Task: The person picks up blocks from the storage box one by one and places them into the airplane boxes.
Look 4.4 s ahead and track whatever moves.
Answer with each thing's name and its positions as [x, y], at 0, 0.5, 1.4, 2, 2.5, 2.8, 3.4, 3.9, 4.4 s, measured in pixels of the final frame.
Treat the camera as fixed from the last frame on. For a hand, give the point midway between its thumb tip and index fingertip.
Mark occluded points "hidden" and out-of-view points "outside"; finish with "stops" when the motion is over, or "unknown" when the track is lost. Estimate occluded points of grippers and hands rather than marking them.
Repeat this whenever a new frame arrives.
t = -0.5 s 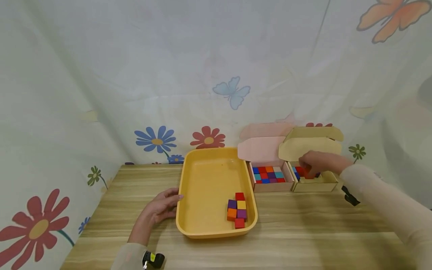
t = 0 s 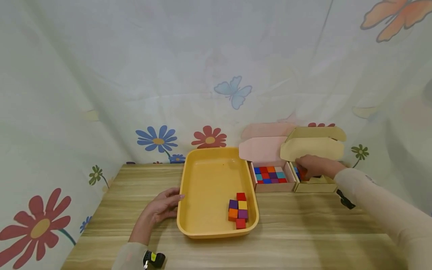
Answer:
red block: [241, 197] [241, 197] [241, 197] [241, 197] hidden hidden hidden [237, 188] [239, 190]

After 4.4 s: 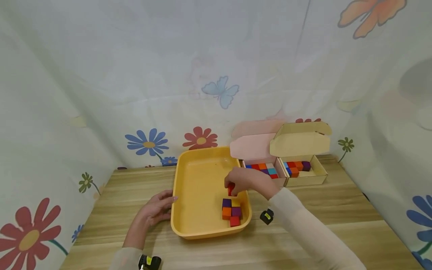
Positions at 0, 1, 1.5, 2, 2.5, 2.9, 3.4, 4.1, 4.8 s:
red block: [231, 189] [262, 171] [289, 166] [307, 169] stops
right hand: [225, 192] [254, 175] [281, 170] [301, 167] [298, 166] [296, 166] [294, 163] [261, 164] [222, 203]

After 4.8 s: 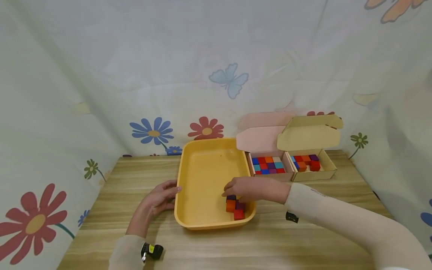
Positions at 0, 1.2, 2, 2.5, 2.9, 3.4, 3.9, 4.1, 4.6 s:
dark purple block: [231, 198] [229, 201] [243, 172] [285, 160] [296, 161] [308, 162] [308, 163] [309, 166] hidden
right hand: [227, 197] [227, 200] [239, 175] [278, 163] unknown

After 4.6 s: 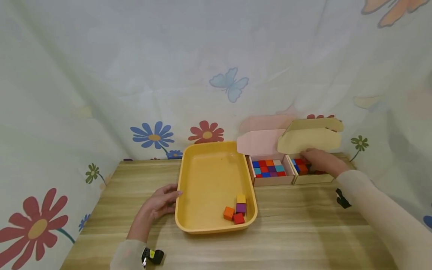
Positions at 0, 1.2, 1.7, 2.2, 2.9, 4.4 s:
orange block: [229, 213] [229, 213] [229, 213] [229, 213] [227, 212] [277, 167]

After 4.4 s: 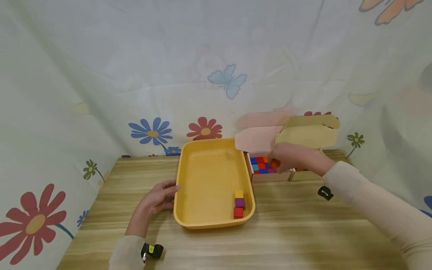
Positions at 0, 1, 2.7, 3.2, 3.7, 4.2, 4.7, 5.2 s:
orange block: [275, 164] [303, 164] [301, 169] stops
right hand: [271, 168] [294, 163] [288, 154] [256, 157] [230, 178] [230, 194] [232, 195] [231, 190]

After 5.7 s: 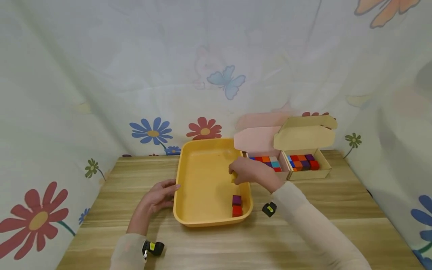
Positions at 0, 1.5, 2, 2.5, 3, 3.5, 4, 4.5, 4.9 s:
yellow block: [234, 177] [301, 165] [300, 167] stops
right hand: [228, 179] [294, 166] [293, 167] [292, 169] [280, 147] [257, 159] [230, 193] [231, 209] [230, 212]

